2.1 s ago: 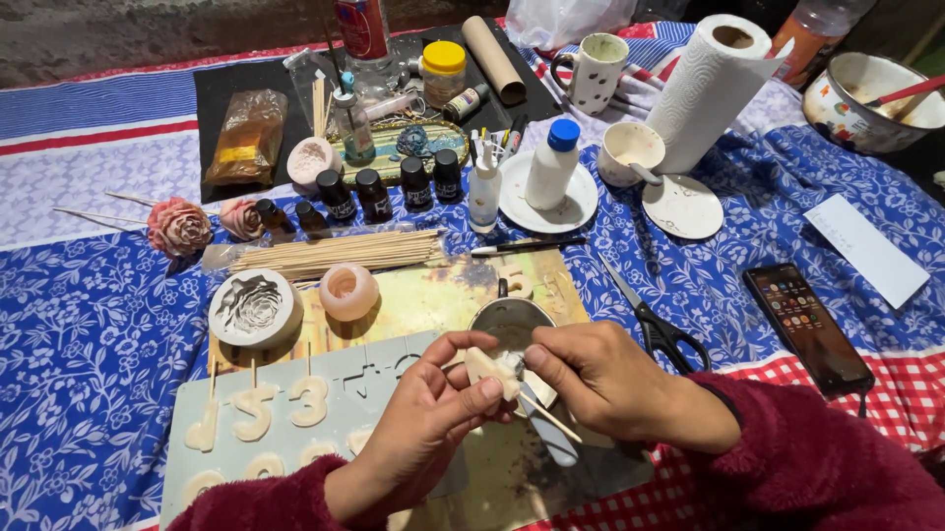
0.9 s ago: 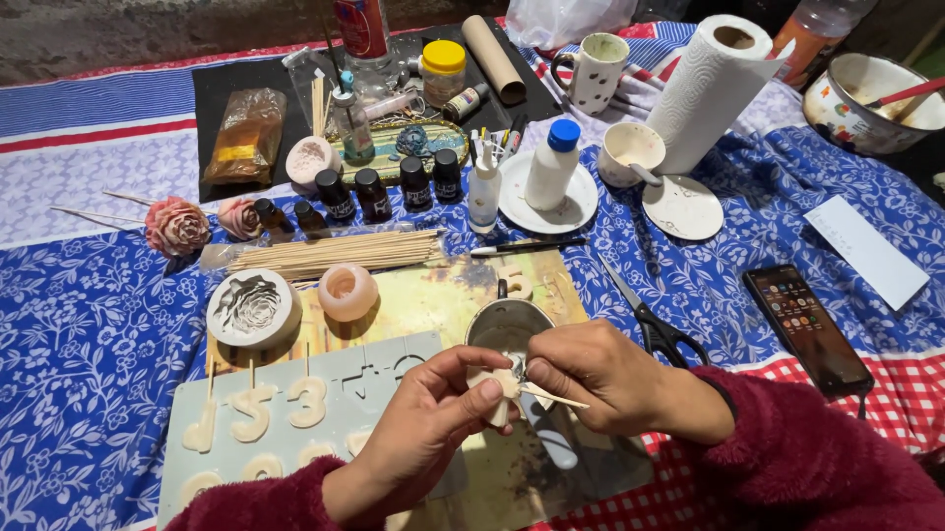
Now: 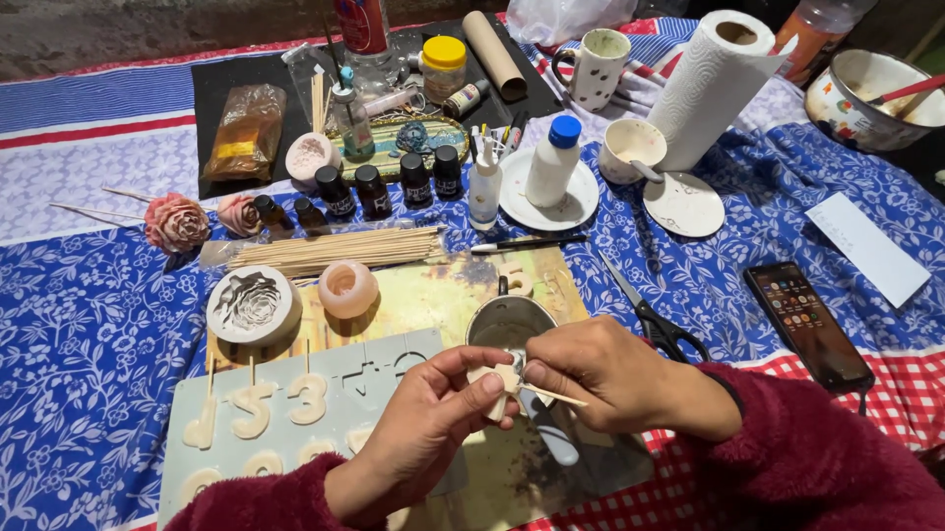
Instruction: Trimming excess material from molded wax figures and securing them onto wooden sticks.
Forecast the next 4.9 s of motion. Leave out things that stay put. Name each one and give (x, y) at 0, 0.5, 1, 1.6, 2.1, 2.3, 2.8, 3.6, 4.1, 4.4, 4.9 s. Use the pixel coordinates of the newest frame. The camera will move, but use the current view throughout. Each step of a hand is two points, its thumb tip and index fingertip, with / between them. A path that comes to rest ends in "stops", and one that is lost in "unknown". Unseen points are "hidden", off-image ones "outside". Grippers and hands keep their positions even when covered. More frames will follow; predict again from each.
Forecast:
cream wax number figure on a wooden stick: (499, 385) (502, 382) (498, 375) (494, 371) (497, 378) (499, 378) (491, 355) (489, 355) (487, 360) (483, 356) (499, 372)
red-handled craft knife: (521, 367) (636, 314) (633, 300) (632, 305) (632, 314) (633, 315) (563, 316) (665, 344) (588, 362) (600, 361) (621, 360)
left hand: (492, 377)/(509, 362) (496, 376)/(512, 359) (497, 375)/(508, 354) (493, 377)/(501, 352) (494, 379)/(503, 361) (495, 381)/(505, 361) (493, 371)/(485, 348) (476, 342)/(497, 326) (490, 361)/(500, 329) (493, 368)/(493, 338) (498, 379)/(490, 363)
right hand: (526, 374)/(554, 376) (532, 372)/(561, 368) (532, 369)/(559, 358) (537, 361)/(554, 356) (532, 370)/(553, 366) (532, 367)/(553, 363) (540, 334)/(568, 328) (555, 393)/(512, 335) (555, 380)/(551, 344) (565, 364)/(575, 364) (555, 380)/(563, 380)

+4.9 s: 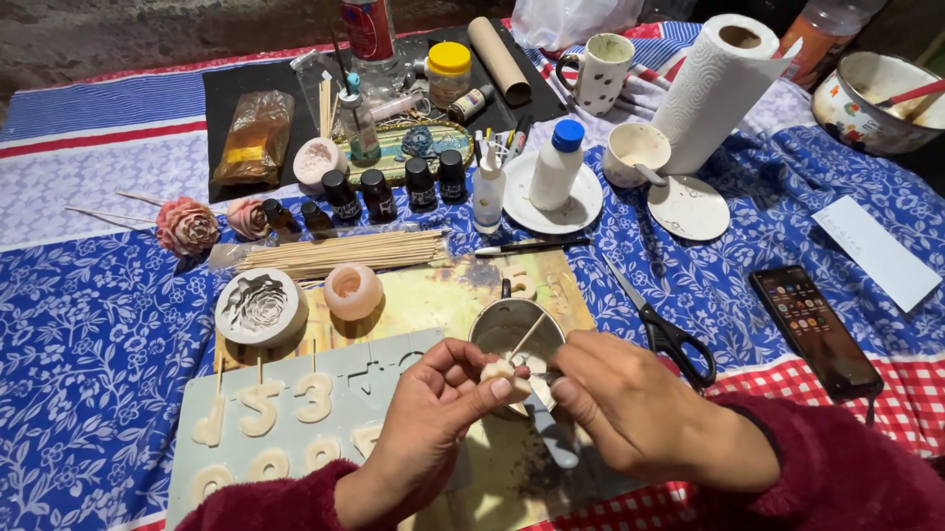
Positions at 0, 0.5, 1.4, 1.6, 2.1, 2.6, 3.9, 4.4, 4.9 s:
cream wax number figure on a wooden stick: (502, 376) (507, 385) (506, 387) (506, 390) (507, 385) (507, 386) (504, 390) (505, 384) (513, 393)
red-handled craft knife: (623, 365) (644, 363) (646, 367) (648, 367) (662, 376) (676, 386) (688, 384) hidden hidden
left hand: (500, 383)/(492, 367) (503, 400)/(493, 377) (506, 402)/(489, 378) (506, 405)/(491, 380) (504, 400)/(489, 376) (509, 402)/(494, 378) (506, 396)/(500, 367) (496, 382)/(502, 365) (498, 385)/(514, 365)
right hand: (557, 385)/(565, 384) (535, 398)/(545, 386) (533, 393)/(547, 390) (533, 394)/(546, 393) (541, 380)/(561, 387) (537, 377)/(560, 386) (545, 363)/(566, 379) (546, 363)/(565, 375) (541, 375)/(547, 377)

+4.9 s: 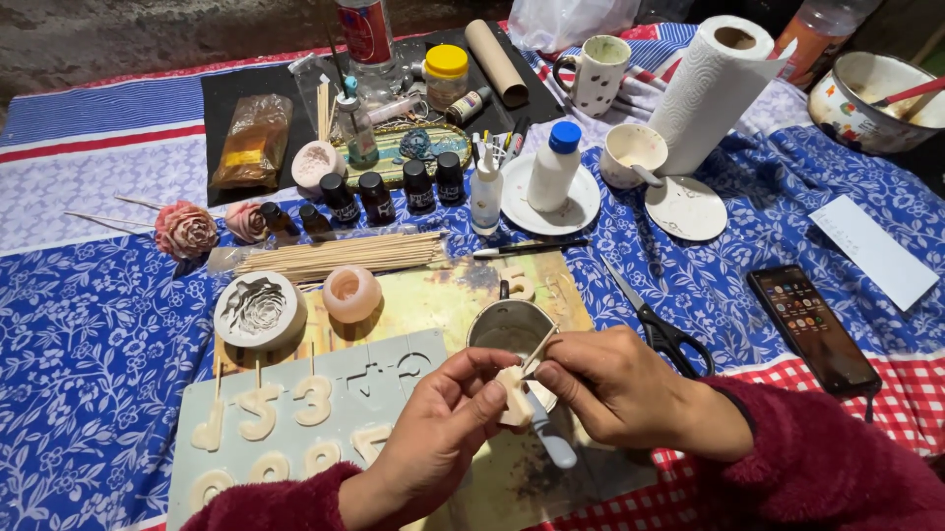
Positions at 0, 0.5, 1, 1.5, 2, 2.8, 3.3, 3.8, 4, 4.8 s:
red-handled craft knife: hidden hidden hidden hidden hidden (667, 364) (633, 340) stops
left hand: (498, 384)/(513, 364) (497, 381)/(514, 363) (496, 377)/(513, 361) (495, 378)/(512, 360) (497, 379)/(511, 360) (494, 380)/(504, 347) (493, 379)/(510, 347) (497, 384)/(514, 354) stops
right hand: (540, 374)/(547, 376) (536, 364)/(559, 376) (532, 369)/(552, 382) (531, 366)/(550, 379) (531, 372)/(557, 396) (548, 372)/(571, 386) (542, 404)/(535, 377) (535, 393)/(534, 378) (540, 404)/(532, 378) (537, 403)/(527, 377)

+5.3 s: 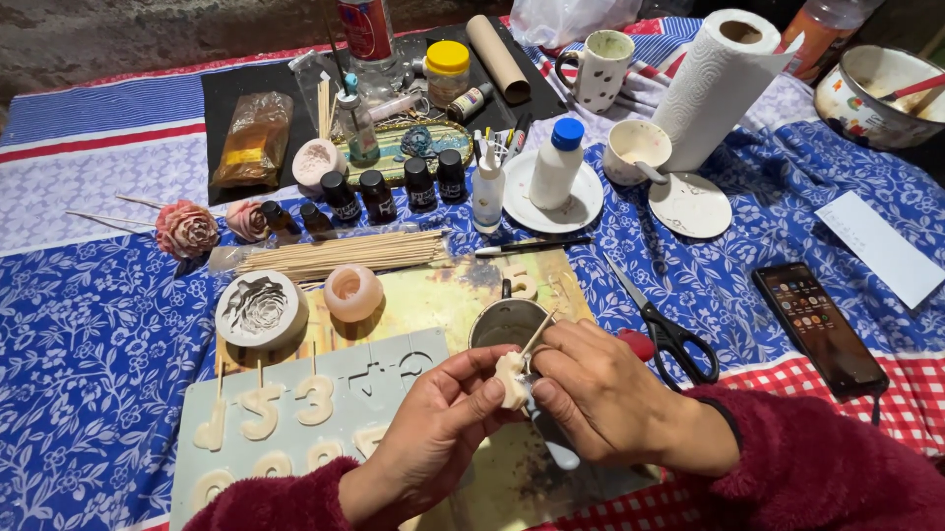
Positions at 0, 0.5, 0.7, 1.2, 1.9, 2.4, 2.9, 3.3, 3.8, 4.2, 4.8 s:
red-handled craft knife: (635, 345) (637, 350) (637, 350) (534, 365) (533, 373) (536, 367) (529, 375) (528, 374) (526, 378) (536, 365) (535, 379)
left hand: (495, 382)/(514, 355) (495, 382)/(514, 355) (495, 382)/(515, 357) (497, 380)/(497, 348) (495, 382)/(493, 347) (494, 379)/(504, 352) (497, 382)/(513, 359) (496, 381)/(515, 361) (495, 376)/(512, 360) (491, 376)/(499, 354) (492, 376)/(504, 354)
right hand: (534, 392)/(533, 377) (537, 401)/(535, 380) (534, 393)/(533, 379) (548, 367)/(563, 380) (546, 370)/(567, 381) (546, 363)/(563, 387) (537, 370)/(556, 391) (536, 367)/(554, 388) (531, 369)/(551, 382) (548, 370)/(565, 372) (549, 386)/(550, 387)

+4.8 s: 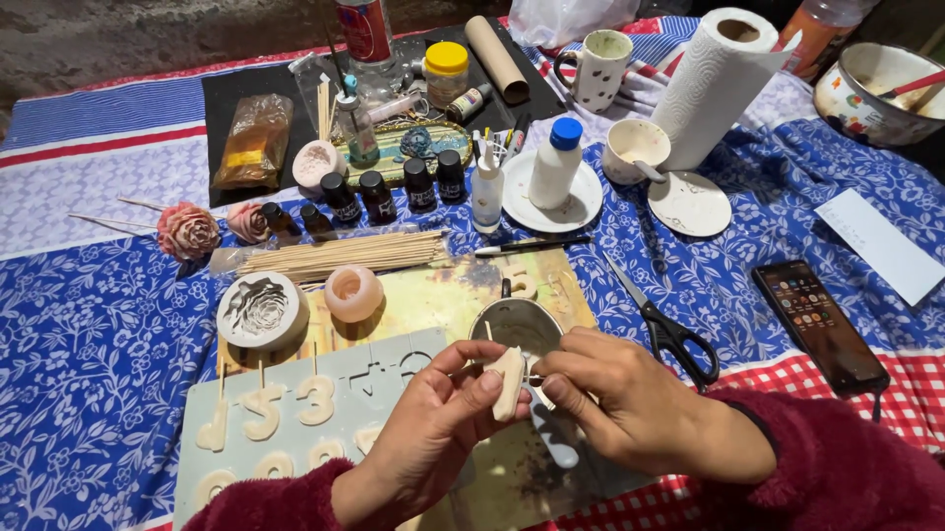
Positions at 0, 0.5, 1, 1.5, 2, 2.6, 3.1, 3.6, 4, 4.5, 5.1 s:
red-handled craft knife: (533, 378) (624, 354) (620, 355) (626, 353) (632, 354) (627, 357) (632, 355) (624, 357) (628, 355) stops
left hand: (491, 375)/(502, 353) (488, 374)/(502, 363) (491, 376)/(503, 369) (493, 377)/(505, 369) (493, 378)/(503, 371) (492, 378)/(501, 370) (495, 383)/(505, 375) stops
right hand: (547, 385)/(549, 385) (537, 411)/(536, 391) (530, 417)/(536, 396) (527, 413)/(537, 394) (530, 402)/(542, 385) (527, 415)/(534, 394) (531, 393)/(546, 382) (527, 413)/(541, 398) (528, 396)/(544, 385) (533, 411)/(547, 399) (530, 394)/(546, 383)

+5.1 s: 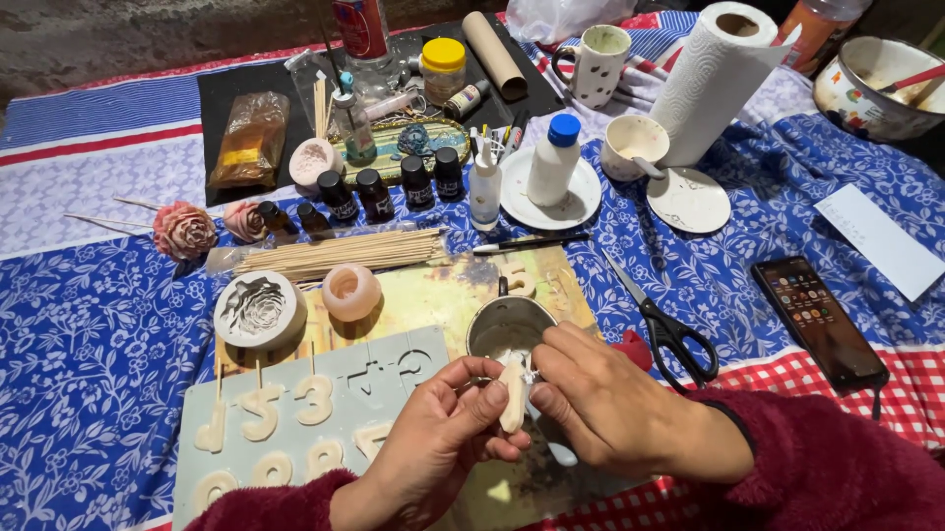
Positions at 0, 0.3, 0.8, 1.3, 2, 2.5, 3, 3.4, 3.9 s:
red-handled craft knife: (632, 350) (637, 353) (633, 356) (642, 354) (536, 362) (636, 354) stops
right hand: (530, 392)/(546, 381) (536, 388)/(552, 382) (530, 405)/(544, 390) (537, 382)/(555, 379) (545, 365)/(563, 380) (536, 393)/(555, 389) (538, 372)/(558, 374) (534, 380)/(556, 378) (538, 391)/(558, 389)

